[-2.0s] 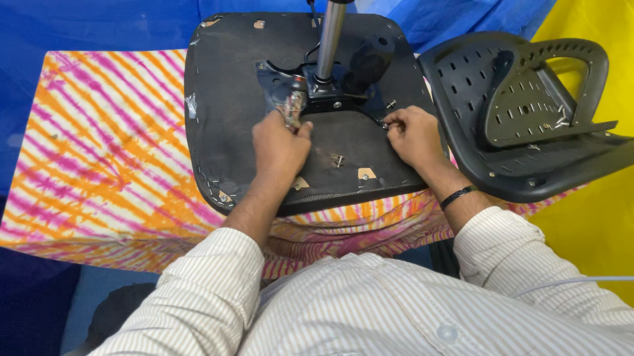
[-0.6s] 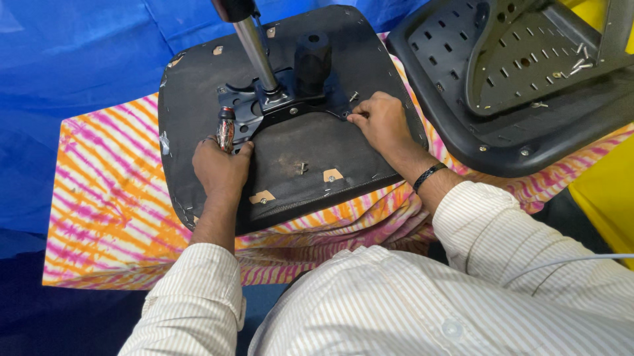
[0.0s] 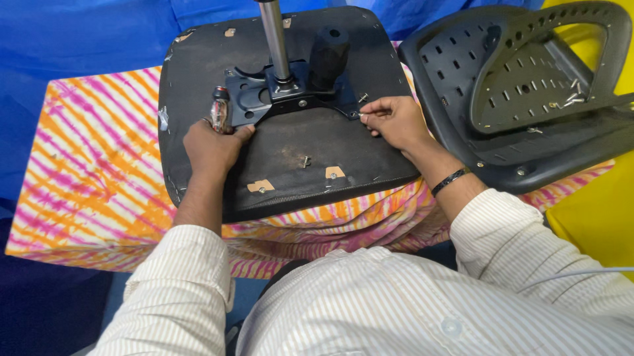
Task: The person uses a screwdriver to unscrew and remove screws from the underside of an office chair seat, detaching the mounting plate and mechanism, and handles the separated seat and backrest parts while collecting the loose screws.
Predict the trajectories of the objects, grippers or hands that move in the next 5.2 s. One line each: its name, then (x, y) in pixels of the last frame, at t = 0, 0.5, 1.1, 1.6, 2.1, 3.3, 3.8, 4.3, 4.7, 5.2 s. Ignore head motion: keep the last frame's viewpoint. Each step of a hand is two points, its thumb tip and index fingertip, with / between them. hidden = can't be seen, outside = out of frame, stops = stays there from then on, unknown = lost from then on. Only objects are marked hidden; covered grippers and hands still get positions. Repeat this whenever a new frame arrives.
screwdriver with clear and black handle: (220, 114) (205, 113) (206, 114) (209, 112) (208, 116) (228, 116) (227, 118) (256, 115) (371, 87) (389, 66)
silver screw: (306, 160) (306, 160) (306, 160) (316, 151) (307, 116) (249, 131) (252, 141) stops
left hand: (250, 128)/(225, 136) (238, 121)/(220, 134) (234, 127)/(219, 127) (237, 125)/(227, 131) (232, 131)/(222, 134) (246, 141)/(224, 129) (246, 146)/(228, 136) (262, 144)/(257, 124) (321, 131)/(333, 111) (366, 124)/(363, 113)
right hand: (363, 119)/(363, 113) (364, 113)/(363, 113) (334, 153)/(332, 139) (318, 147)/(319, 142) (306, 121)/(305, 109) (249, 129)/(248, 122) (254, 140)/(253, 133) (265, 119)/(263, 84) (387, 73)/(403, 37) (399, 54)/(411, 14)

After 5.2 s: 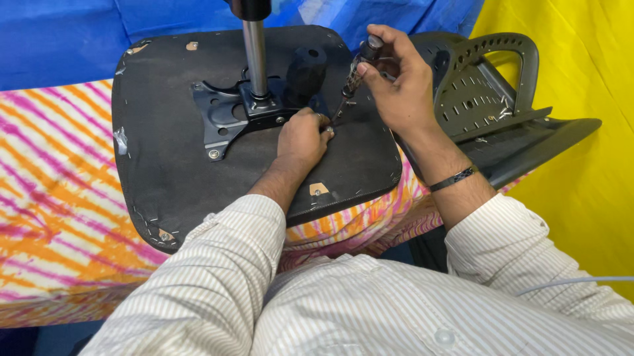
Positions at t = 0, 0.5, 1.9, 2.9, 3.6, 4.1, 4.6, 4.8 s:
screwdriver with clear and black handle: (354, 79) (351, 79) (344, 78) (348, 75) (356, 79) (351, 69) (347, 67) (352, 67)
left hand: (332, 134)/(328, 124) (334, 134)/(329, 128) (335, 132)/(329, 126) (335, 132)/(333, 116) (362, 100)/(349, 87) (352, 103)/(344, 84) (354, 96)/(343, 82) (353, 89)/(349, 71)
right hand: (362, 68)/(372, 32) (357, 68)/(361, 30) (351, 67)/(356, 29) (334, 71)/(365, 46) (347, 60)/(353, 56) (334, 69)/(350, 53) (333, 69)/(356, 40) (343, 66)/(352, 34)

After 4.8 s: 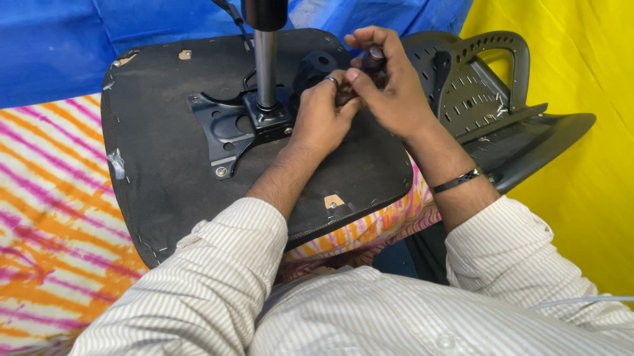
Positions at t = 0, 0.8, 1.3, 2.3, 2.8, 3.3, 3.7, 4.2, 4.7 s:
screwdriver with clear and black handle: (361, 75) (356, 74) (360, 67) (358, 69) (350, 67) (338, 70) (350, 72) (343, 72) (351, 77)
left hand: (360, 97)/(355, 79) (362, 100)/(346, 79) (357, 94)/(351, 77) (358, 96)/(348, 78) (352, 97)/(344, 81) (347, 103)/(343, 91) (355, 103)/(343, 90) (354, 100)/(341, 86) (358, 103)/(348, 89)
right hand: (352, 75)/(362, 43) (348, 79)/(353, 47) (351, 70)/(357, 42) (347, 71)/(356, 40) (343, 71)/(349, 39) (335, 79)/(337, 36) (336, 78)/(346, 48) (338, 80)/(349, 44) (336, 83)/(341, 55)

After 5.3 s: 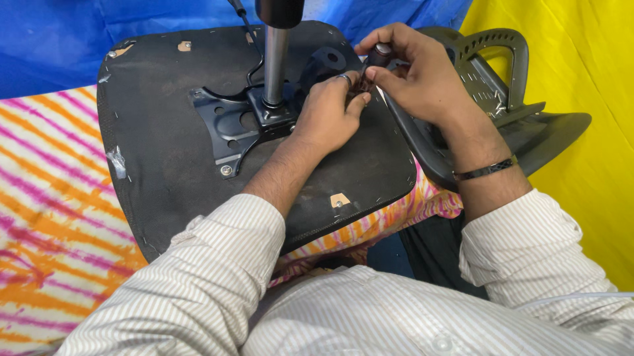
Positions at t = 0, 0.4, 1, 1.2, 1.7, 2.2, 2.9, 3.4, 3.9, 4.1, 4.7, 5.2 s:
screwdriver with clear and black handle: (371, 69) (363, 69) (359, 69) (356, 61) (354, 62) (365, 82) (367, 79) (374, 78) (371, 75) (370, 78) (370, 79) (380, 81)
left hand: (368, 96)/(365, 81) (367, 100)/(361, 82) (361, 99)/(354, 85) (364, 100)/(352, 88) (363, 100)/(350, 88) (368, 112)/(359, 94) (349, 118)/(351, 110) (345, 123)/(350, 103) (343, 122)/(350, 109) (345, 123)/(352, 107) (345, 121)/(350, 105) (348, 123)/(353, 110)
right hand: (369, 77)/(374, 52) (360, 77)/(371, 44) (354, 71)/(363, 36) (337, 68)/(363, 33) (334, 69)/(362, 32) (354, 71)/(376, 56) (370, 73)/(371, 46) (369, 63)/(399, 58) (371, 77)/(372, 56) (365, 65)/(382, 58) (371, 71)/(382, 63) (379, 77)/(387, 65)

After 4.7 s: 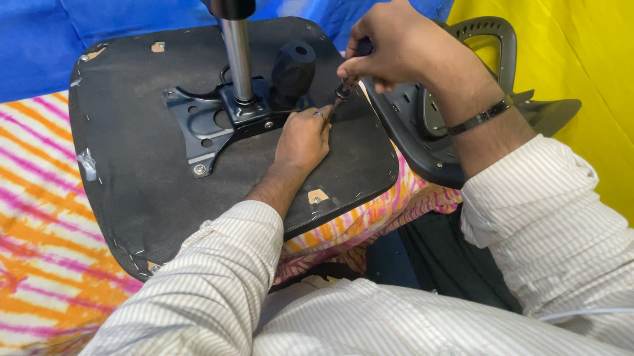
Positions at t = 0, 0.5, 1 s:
right hand: (347, 74)/(358, 65) (356, 79)/(363, 67) (361, 74)/(366, 56)

